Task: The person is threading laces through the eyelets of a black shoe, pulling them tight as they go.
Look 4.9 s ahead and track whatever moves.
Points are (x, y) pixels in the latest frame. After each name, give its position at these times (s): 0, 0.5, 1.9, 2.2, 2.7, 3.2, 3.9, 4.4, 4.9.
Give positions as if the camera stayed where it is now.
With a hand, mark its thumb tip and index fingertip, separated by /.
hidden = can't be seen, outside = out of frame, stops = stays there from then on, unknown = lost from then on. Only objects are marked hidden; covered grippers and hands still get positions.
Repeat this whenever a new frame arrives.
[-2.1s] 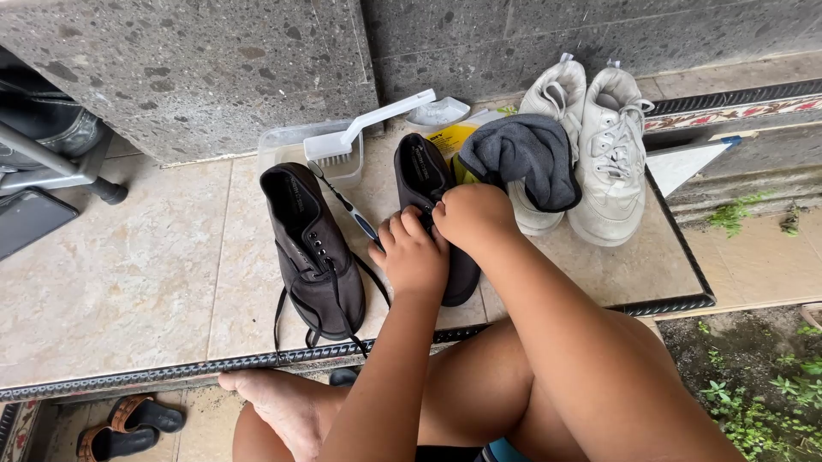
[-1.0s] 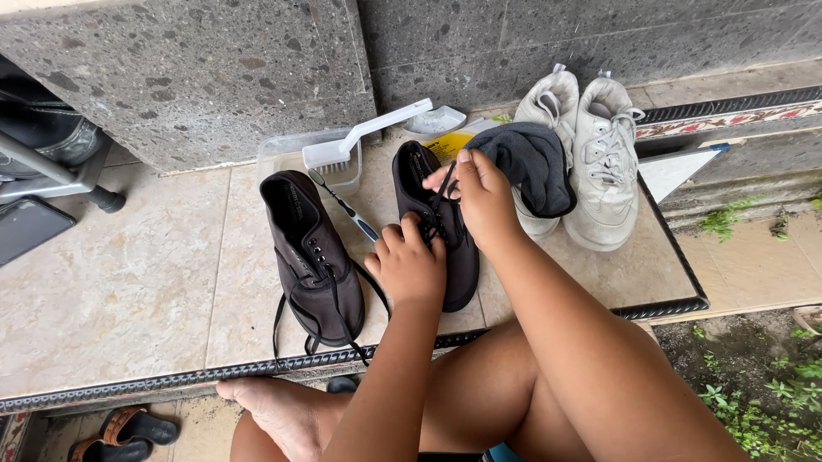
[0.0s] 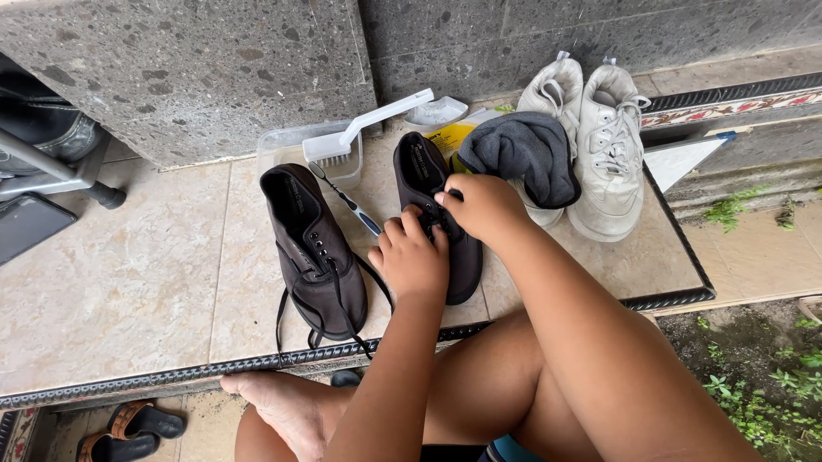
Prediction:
black shoelace: (446, 198) (449, 175) (453, 189) (461, 199) (446, 212) (445, 198) (451, 159) (462, 185) (444, 188)
left hand: (436, 231)/(414, 219) (445, 223)/(417, 214) (450, 232)/(425, 188) (451, 231)/(434, 215) (417, 214)/(421, 208) (354, 167)/(354, 156) (435, 208)/(417, 171) (473, 224)/(467, 213) (473, 236)/(469, 238)
right hand: (444, 196)/(449, 201) (454, 150)/(451, 160) (441, 174)/(445, 182) (464, 201)/(459, 201) (456, 194)/(452, 193) (505, 131)/(494, 126) (476, 147)/(475, 111) (478, 143)/(476, 116) (450, 163)/(451, 182)

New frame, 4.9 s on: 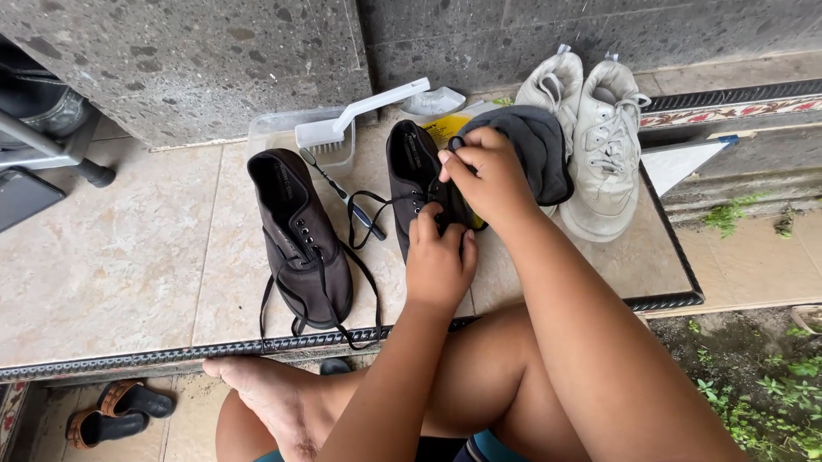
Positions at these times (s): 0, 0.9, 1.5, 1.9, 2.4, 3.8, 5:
left hand: (463, 230)/(459, 231) (432, 201)/(422, 194) (424, 195)/(423, 193) (420, 197)/(423, 193) (421, 199)/(423, 194) (435, 190)/(422, 192) (434, 190)/(422, 199)
right hand: (444, 154)/(445, 173) (455, 180)/(462, 176) (450, 190)/(447, 183) (448, 196)/(447, 187) (445, 190)/(445, 184) (434, 177)/(431, 170) (431, 178)/(433, 182)

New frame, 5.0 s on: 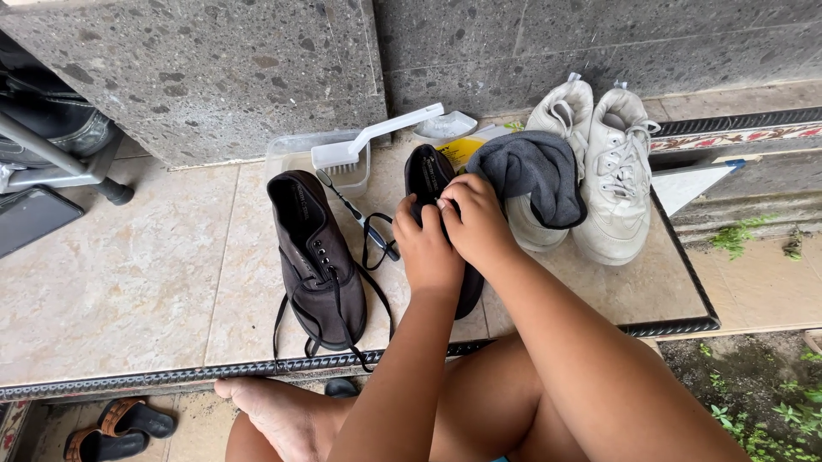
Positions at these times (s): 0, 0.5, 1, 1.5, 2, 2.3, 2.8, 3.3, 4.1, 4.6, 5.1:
black shoelace: (439, 205) (435, 202) (441, 200) (439, 207) (435, 197) (439, 187) (442, 210) stops
left hand: (448, 211)/(435, 220) (446, 214)/(436, 217) (442, 215)/(438, 214) (432, 225)/(437, 212) (441, 217)/(439, 212) (435, 222)/(442, 210) (426, 226)/(437, 209) (435, 222)/(439, 208) (443, 214)/(442, 217) (432, 226)/(433, 206) (439, 221)/(438, 205)
right hand: (445, 200)/(447, 203) (441, 195)/(439, 198) (452, 200)/(444, 190) (446, 206)/(448, 204) (442, 196)/(444, 196) (450, 181)/(448, 179) (455, 215)/(453, 209) (450, 202)/(452, 199) (455, 212)/(449, 204) (451, 204)/(447, 199) (452, 204)/(452, 197)

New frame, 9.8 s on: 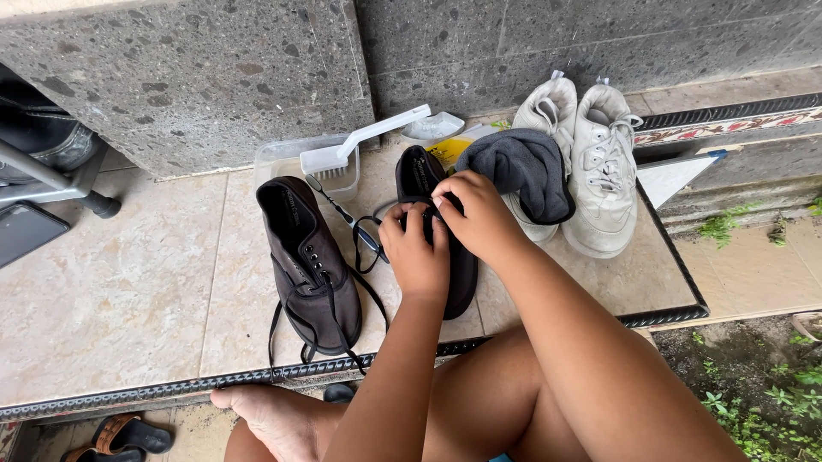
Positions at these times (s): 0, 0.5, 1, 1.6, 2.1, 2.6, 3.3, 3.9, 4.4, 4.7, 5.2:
left hand: (434, 219)/(425, 208) (434, 218)/(422, 204) (435, 218)/(426, 205) (435, 220)/(428, 204) (435, 217)/(411, 192) (436, 219)/(427, 205) stops

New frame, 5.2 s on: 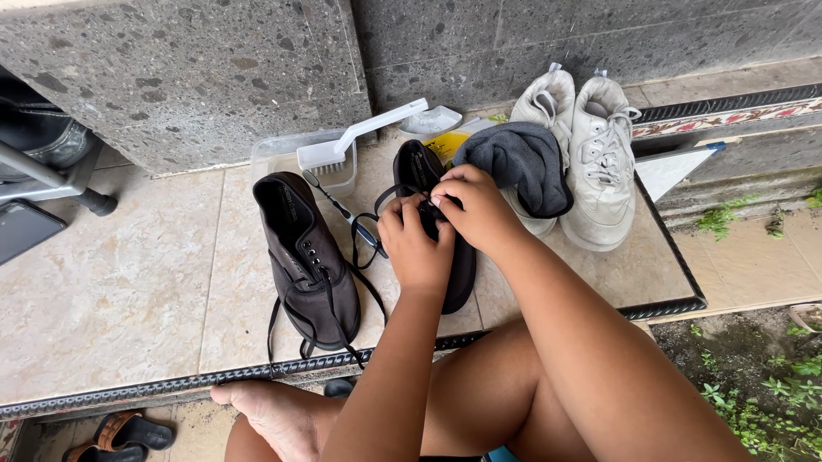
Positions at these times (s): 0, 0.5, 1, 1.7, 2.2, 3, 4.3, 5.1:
black shoelace: (424, 195) (425, 195) (425, 192) (424, 187) (425, 187) (430, 176) (400, 208) (392, 203)
left hand: (440, 224)/(420, 201) (440, 225)/(419, 204) (439, 225)/(418, 201) (440, 226)/(420, 204) (440, 225)/(424, 202) (440, 220)/(423, 199) (413, 238)/(404, 224) (432, 211)/(423, 195)
right hand: (439, 199)/(434, 196) (442, 200)/(437, 192) (440, 195)/(436, 191) (438, 189)/(433, 188) (440, 183)/(436, 186) (446, 178)/(442, 177) (415, 226)/(411, 215) (406, 218)/(406, 187)

